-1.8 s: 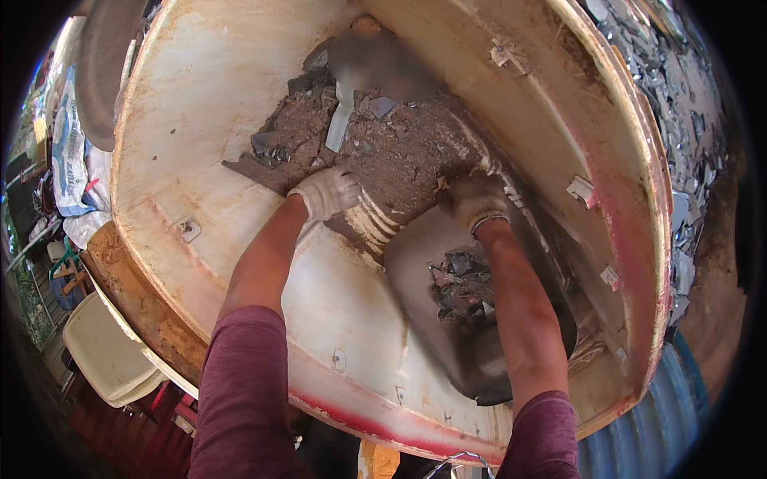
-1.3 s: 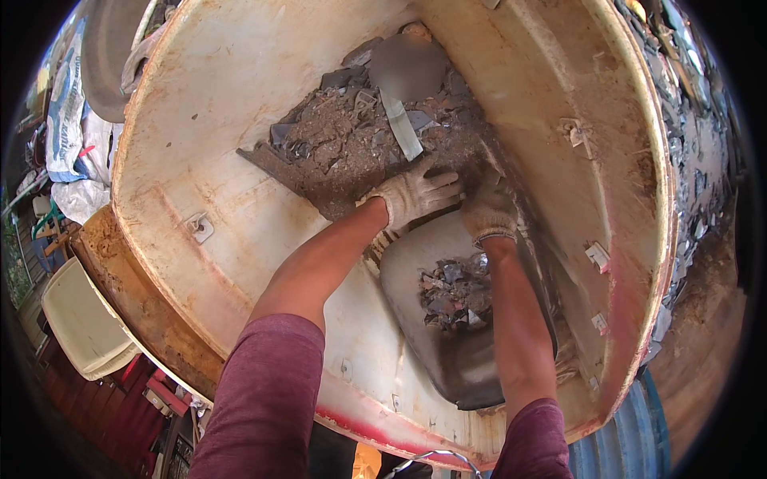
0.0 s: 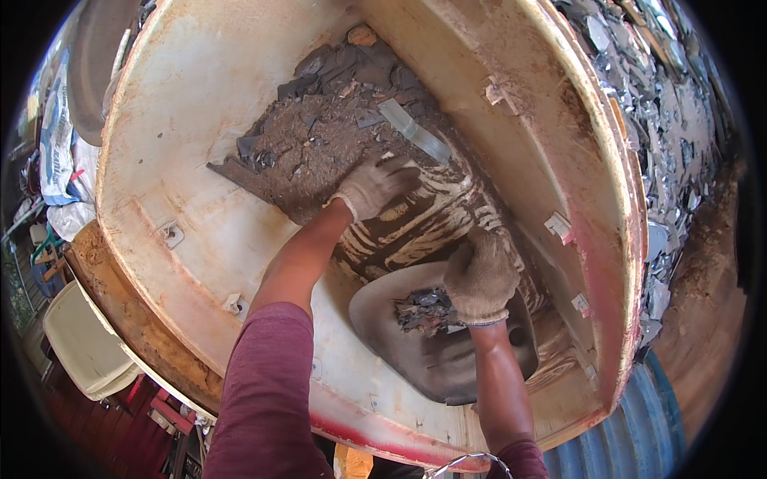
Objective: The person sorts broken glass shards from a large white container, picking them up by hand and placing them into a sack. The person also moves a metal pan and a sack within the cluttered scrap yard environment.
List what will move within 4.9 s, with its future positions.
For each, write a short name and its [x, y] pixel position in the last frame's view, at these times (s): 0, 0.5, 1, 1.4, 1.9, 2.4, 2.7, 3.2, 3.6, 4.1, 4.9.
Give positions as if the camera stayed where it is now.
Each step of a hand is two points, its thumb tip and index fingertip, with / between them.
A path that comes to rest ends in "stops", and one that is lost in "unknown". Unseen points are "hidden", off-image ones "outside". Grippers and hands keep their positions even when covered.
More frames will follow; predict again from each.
dark gray scoop pan: [441, 329] [433, 302] [414, 307] stops
long pale glass strip: [415, 131] [415, 131] [378, 126] [349, 124] [396, 182] [439, 239] [460, 269] hidden hidden hidden hidden
bunch of dirty glass shards: [330, 120] [330, 120] [349, 112] [333, 131] [332, 121] [331, 120] [331, 120] [313, 116] [313, 117] [317, 113] [328, 121]
left hand: [396, 191]/[415, 176] [387, 212]/[405, 193] [311, 128]/[271, 160] [295, 161]/[290, 201] [297, 151]/[309, 161] [395, 186]/[398, 191] [385, 207]/[345, 216] [295, 132]/[254, 146] [320, 149]/[275, 130] [320, 145]/[286, 116] [362, 148]/[339, 114]
right hand: [470, 247]/[473, 230] [429, 198]/[437, 179] [422, 94]/[453, 114] [374, 102]/[398, 100] [323, 131]/[333, 137] [426, 172]/[422, 166] [449, 216]/[455, 196] [337, 58]/[355, 41] [342, 71]/[358, 54] [346, 63]/[357, 56] [377, 123]/[383, 121]

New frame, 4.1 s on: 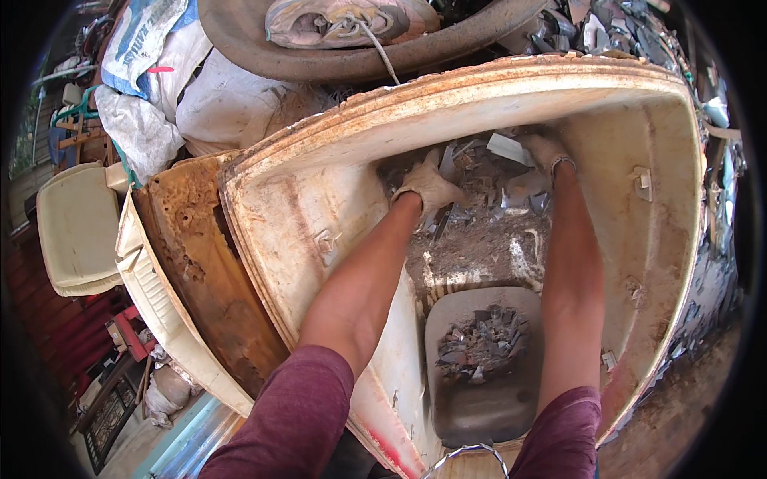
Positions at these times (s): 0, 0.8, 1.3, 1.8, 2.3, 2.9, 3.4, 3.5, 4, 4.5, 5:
bunch of dirty glass shards: [485, 180] [503, 203] [499, 362] [481, 353] stops
left hand: [467, 204]/[435, 149] [501, 228]/[487, 180] [500, 362]/[497, 320] [420, 176]/[393, 197] [450, 178]/[453, 187] [524, 311]/[518, 301] [440, 229]/[419, 238] [445, 231]/[436, 241] [473, 247]/[476, 247] [465, 234]/[424, 213] [450, 240]/[452, 252]
right hand: [514, 139]/[517, 131] [508, 202]/[507, 198] [510, 348]/[514, 333] [511, 166]/[530, 169] [480, 182]/[493, 182] [525, 295]/[518, 292] [520, 232]/[544, 229] [504, 237]/[521, 237] [490, 241]/[491, 231] [525, 233]/[545, 215] [480, 270]/[493, 254]

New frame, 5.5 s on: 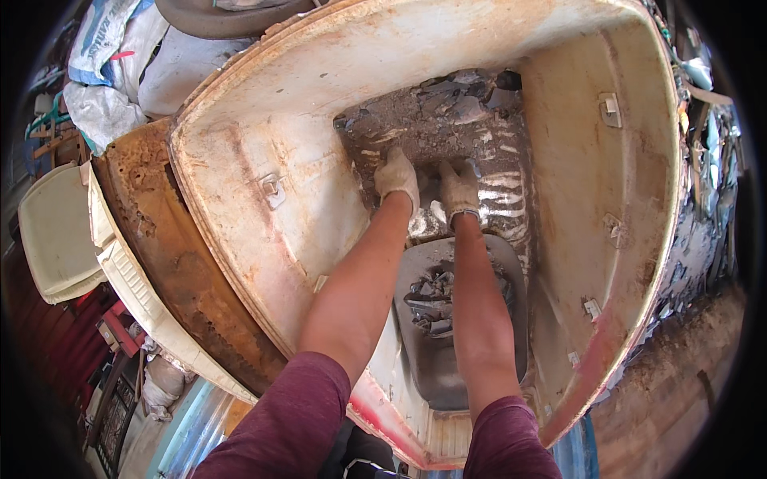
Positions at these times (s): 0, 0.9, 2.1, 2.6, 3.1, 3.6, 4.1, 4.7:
left hand: [391, 154]/[388, 168] [428, 176]/[432, 175] [404, 93]/[367, 101] [405, 90]/[391, 91] [449, 217]/[448, 220] [424, 209]/[408, 196] [451, 202]/[435, 193] [460, 262]/[441, 248]
right hand: [448, 164]/[452, 167] [437, 186]/[440, 178] [458, 84]/[487, 75] [416, 83]/[416, 81] [461, 211]/[456, 210] [495, 252]/[499, 236] [440, 200]/[450, 188] [471, 274]/[474, 260]

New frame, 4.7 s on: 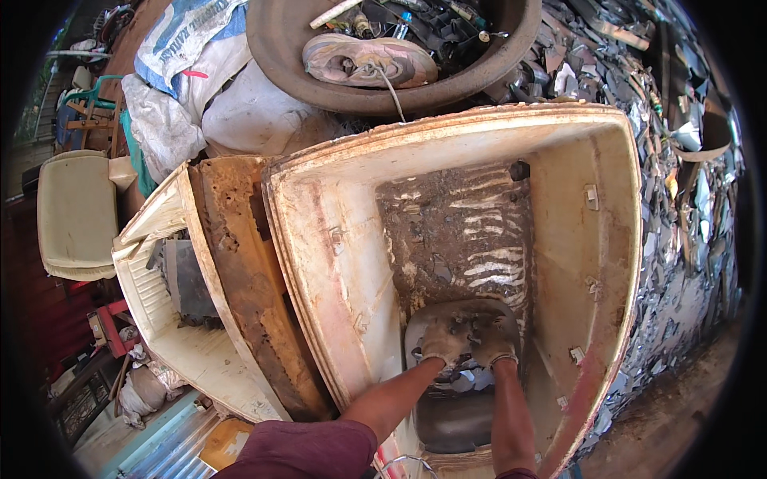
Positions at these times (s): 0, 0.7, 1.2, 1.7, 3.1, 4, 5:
left hand: [465, 322]/[449, 309] [418, 252]/[420, 238] [501, 123]/[475, 110] [455, 134]/[412, 137] [440, 95]/[416, 85] [451, 109]/[402, 119] [439, 95]/[435, 86]
right hand: [473, 333]/[477, 322] [422, 207]/[427, 203] [412, 227]/[420, 209] [423, 245]/[430, 241] [443, 328]/[448, 315] [421, 312]/[439, 281] [403, 271]/[401, 257]

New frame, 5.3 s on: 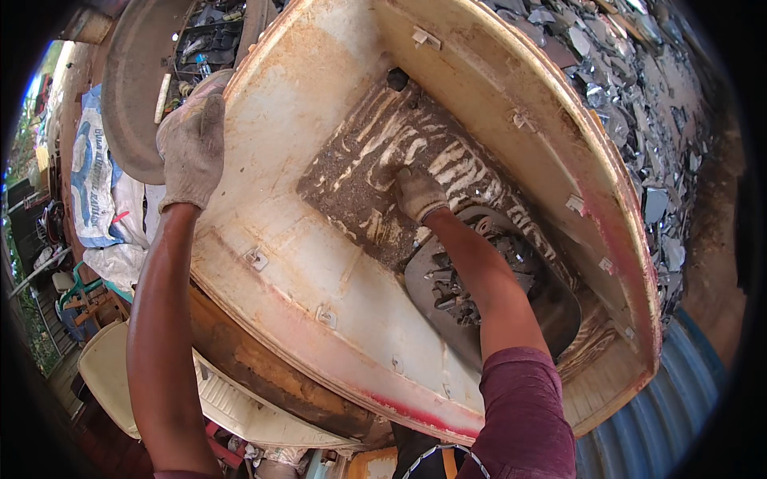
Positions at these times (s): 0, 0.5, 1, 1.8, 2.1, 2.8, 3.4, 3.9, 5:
dark gray scoop pan: [494, 293] [494, 293] [494, 293] [488, 296] [484, 300] [481, 289] [493, 315] [461, 449] [428, 453]
bunch of dirty glass shards: [479, 275] [479, 275] [479, 275] [479, 275] [479, 275] [474, 272] [476, 302] [463, 422] [427, 439]
left hand: [219, 101]/[221, 96] [207, 102]/[201, 99] [194, 96]/[197, 111] [211, 104]/[200, 96] [274, 148]/[226, 115] [425, 230]/[391, 219] [447, 286]/[427, 280] [486, 462]/[494, 434] [484, 433]/[474, 428]
right hand: [399, 188]/[404, 182] [411, 238]/[406, 202] [382, 245]/[381, 233] [552, 329]/[578, 330] [561, 325]/[569, 332] [559, 327]/[561, 324] [518, 340]/[504, 331] [437, 467]/[431, 456] [393, 468]/[392, 460]

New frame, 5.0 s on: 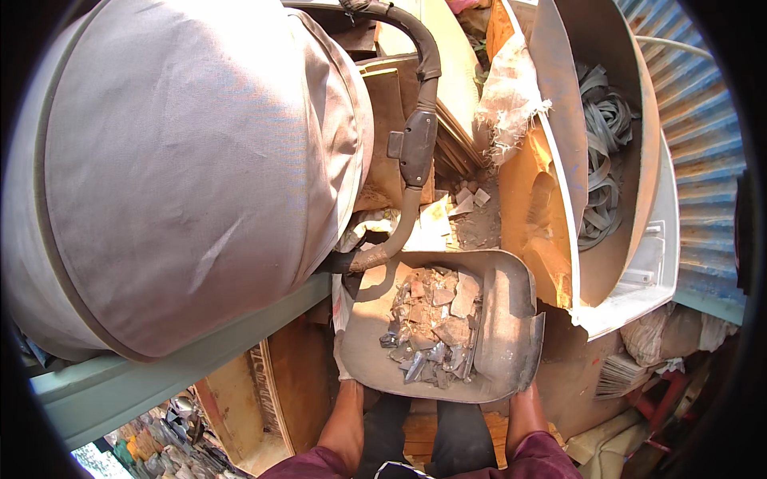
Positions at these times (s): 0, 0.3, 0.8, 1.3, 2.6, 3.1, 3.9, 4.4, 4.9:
dark gray scoop pan: [439, 326] [456, 332] [431, 311] [427, 300] [421, 323] [431, 340] [424, 352] [418, 363] [415, 358]
white woven sack with red print: [366, 257] [366, 257] [366, 257] [358, 262] [385, 261] [368, 287] [345, 307] [332, 314] [330, 328]
bunch of dirty glass shards: [431, 326] [445, 324] [425, 307] [411, 291] [413, 318] [418, 327] hidden hidden hidden
left hand: [335, 331]/[355, 321] [367, 360]/[370, 353] [366, 348]/[361, 337] [355, 300]/[350, 290] [400, 279]/[386, 268] [380, 374]/[376, 372] [355, 354]/[354, 364] [340, 354]/[341, 354] unknown
right hand: [512, 334]/[502, 335] [517, 343]/[508, 344] [491, 319]/[483, 321] [464, 316]/[456, 318] [459, 317]/[453, 317] [473, 339]/[464, 337] [429, 362]/[425, 364] [426, 385]/[424, 394] [418, 391]/[444, 370]

